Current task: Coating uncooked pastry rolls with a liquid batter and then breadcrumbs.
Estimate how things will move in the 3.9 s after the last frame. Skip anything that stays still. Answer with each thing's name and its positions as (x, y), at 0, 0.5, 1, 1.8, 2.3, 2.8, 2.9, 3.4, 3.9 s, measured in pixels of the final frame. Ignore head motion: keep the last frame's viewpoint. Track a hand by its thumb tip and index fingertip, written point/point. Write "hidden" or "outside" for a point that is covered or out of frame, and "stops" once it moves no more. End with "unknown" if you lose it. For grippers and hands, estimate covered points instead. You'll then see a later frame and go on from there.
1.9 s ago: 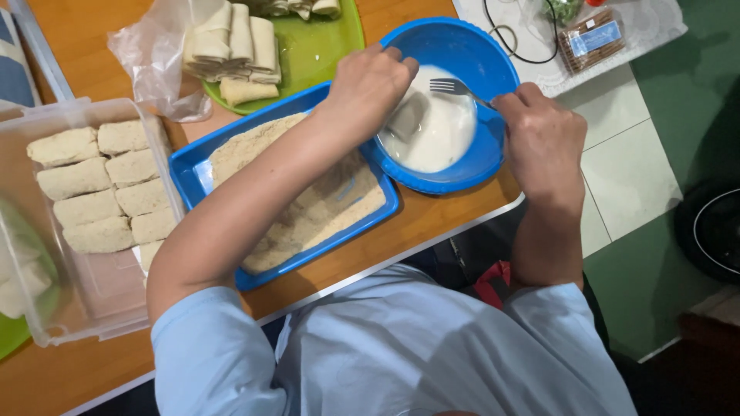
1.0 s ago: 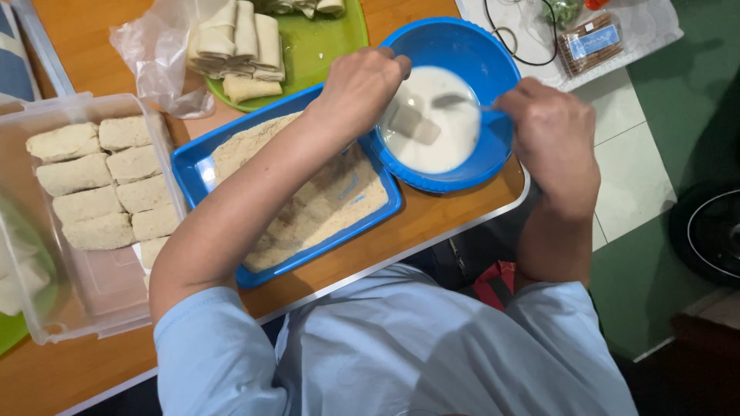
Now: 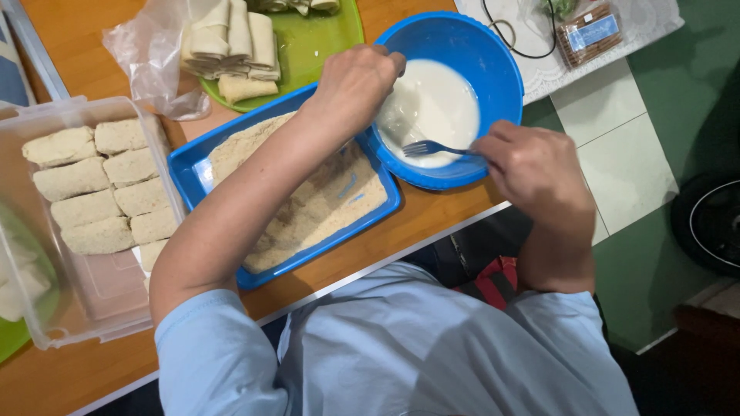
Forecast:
metal fork: (449, 150) (451, 112) (487, 89) (476, 112) (438, 120) (435, 131) (435, 132) (444, 134) (445, 140)
uncooked pastry roll: (399, 117) (416, 94) (420, 90) (410, 107) (397, 115) (390, 126) (390, 128) (394, 130) (400, 133)
left hand: (379, 76)/(393, 67) (377, 77)/(390, 71) (382, 77)/(392, 72) (382, 76)/(390, 71) (381, 81)/(396, 71) (385, 101)/(399, 99) (386, 101)/(395, 103) (383, 123)/(403, 103) (398, 123)/(408, 113)
right hand: (487, 157)/(477, 150) (485, 122)/(474, 120) (521, 99)/(511, 99) (505, 111)/(498, 108) (460, 125)/(456, 117) (461, 134)/(453, 126) (463, 136)/(454, 126) (472, 141)/(462, 127) (474, 145)/(463, 133)

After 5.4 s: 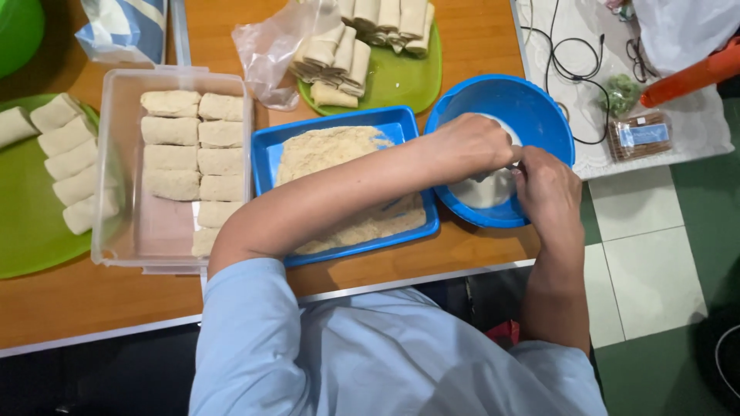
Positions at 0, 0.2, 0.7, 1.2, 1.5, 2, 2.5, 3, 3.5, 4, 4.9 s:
metal fork: (512, 166) (506, 170) (509, 175) (508, 188) stops
uncooked pastry roll: (483, 170) (483, 168) (497, 153) (513, 160) (508, 159) (504, 161) (509, 160) (508, 161) (448, 163) (328, 208) (334, 203)
left hand: (499, 160)/(511, 154) (496, 158)/(503, 152) (495, 157)/(499, 144) (513, 163)/(516, 151) (509, 166)/(517, 146) (505, 161)/(511, 147) (512, 153)/(516, 142) (509, 155)/(512, 142) (439, 166)/(438, 142) (319, 214)/(316, 197) (322, 202)/(304, 158)
right hand: (515, 170)/(519, 160) (516, 172)/(515, 165) (505, 178)/(520, 146) (500, 168)/(515, 158) (508, 175)/(520, 161) (501, 177)/(512, 162) (507, 173)/(516, 156) (501, 176)/(515, 157) (451, 181)/(461, 151) (343, 214)/(338, 199) (325, 189)/(311, 165)

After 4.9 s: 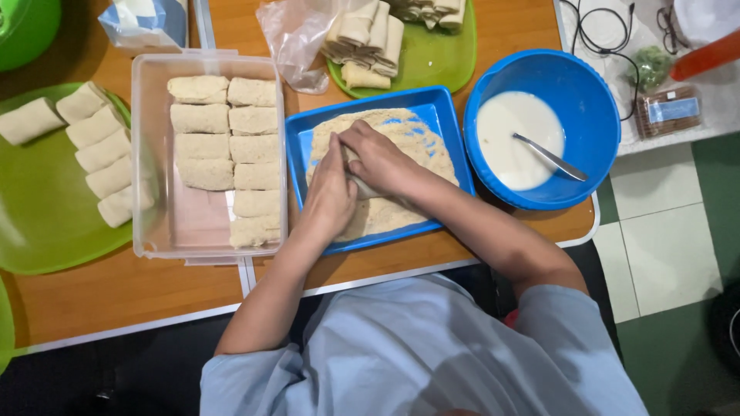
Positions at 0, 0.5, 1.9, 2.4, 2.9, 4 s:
uncooked pastry roll: (360, 180) (365, 184) (369, 175) (375, 172) (377, 172) (370, 181)
left hand: (348, 179)/(330, 133) (355, 215)/(348, 157) (337, 190)/(340, 138) (339, 207)/(344, 149) (335, 193)/(344, 155) (341, 195)/(342, 145)
right hand: (351, 165)/(337, 140) (380, 212)/(355, 166) (384, 194)/(362, 154) (394, 233)/(373, 213) (383, 218)/(376, 214) (371, 215)/(354, 170)

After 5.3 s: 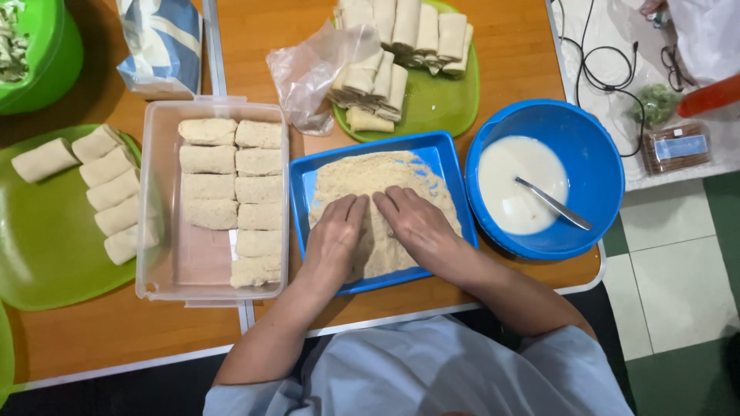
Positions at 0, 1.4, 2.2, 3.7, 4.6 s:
left hand: (353, 232)/(363, 197) (363, 215)/(352, 211) (344, 224)/(350, 185) (352, 221)/(352, 191) (348, 222)/(351, 180)
right hand: (394, 232)/(375, 195) (396, 211)/(384, 183) (387, 248)/(377, 239) (385, 228)/(371, 203) (373, 269)/(363, 208)

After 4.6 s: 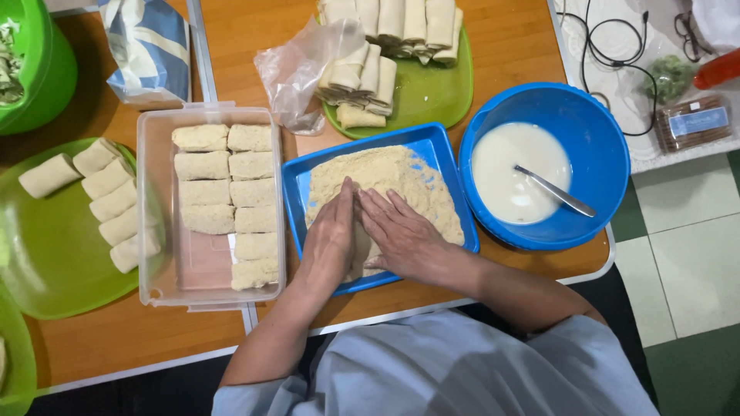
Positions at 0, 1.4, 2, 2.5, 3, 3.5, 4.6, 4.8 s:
uncooked pastry roll: (367, 214) (368, 212) (366, 210) (367, 211) (367, 211) (370, 211) (372, 180) (372, 179)
left hand: (344, 220)/(343, 178) (355, 227)/(357, 205) (349, 227)/(355, 205) (354, 226)/(355, 205) (355, 225)/(356, 205) (365, 245)/(353, 190) (358, 195)/(356, 180) (354, 193)/(353, 175)
right hand: (371, 266)/(358, 205) (394, 230)/(374, 200) (390, 233)/(371, 203) (391, 235)/(375, 210) (391, 236)/(374, 209) (398, 234)/(380, 189) (392, 179)/(386, 174) (394, 175)/(391, 168)

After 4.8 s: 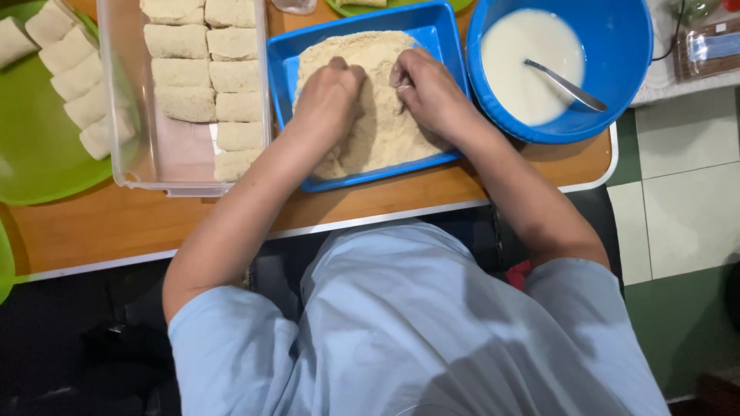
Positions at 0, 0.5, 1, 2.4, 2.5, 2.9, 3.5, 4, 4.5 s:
uncooked pastry roll: (377, 90) (379, 92) (374, 94) (385, 108) (386, 111) (386, 121) (388, 118) (384, 107) (377, 97)
left hand: (354, 107)/(354, 85) (339, 101)/(343, 88) (362, 111)/(361, 75) (362, 114)/(368, 99) (364, 112)/(372, 97) (380, 141)/(373, 107) (374, 124)/(376, 102) (377, 120)/(380, 93) (369, 112)/(372, 82)
right hand: (403, 87)/(401, 78) (409, 109)/(408, 93) (392, 111)/(381, 81) (398, 126)/(390, 95) (395, 133)/(395, 106) (396, 135)/(391, 107) (394, 135)/(392, 110) (394, 126)/(391, 99) (409, 116)/(390, 79)

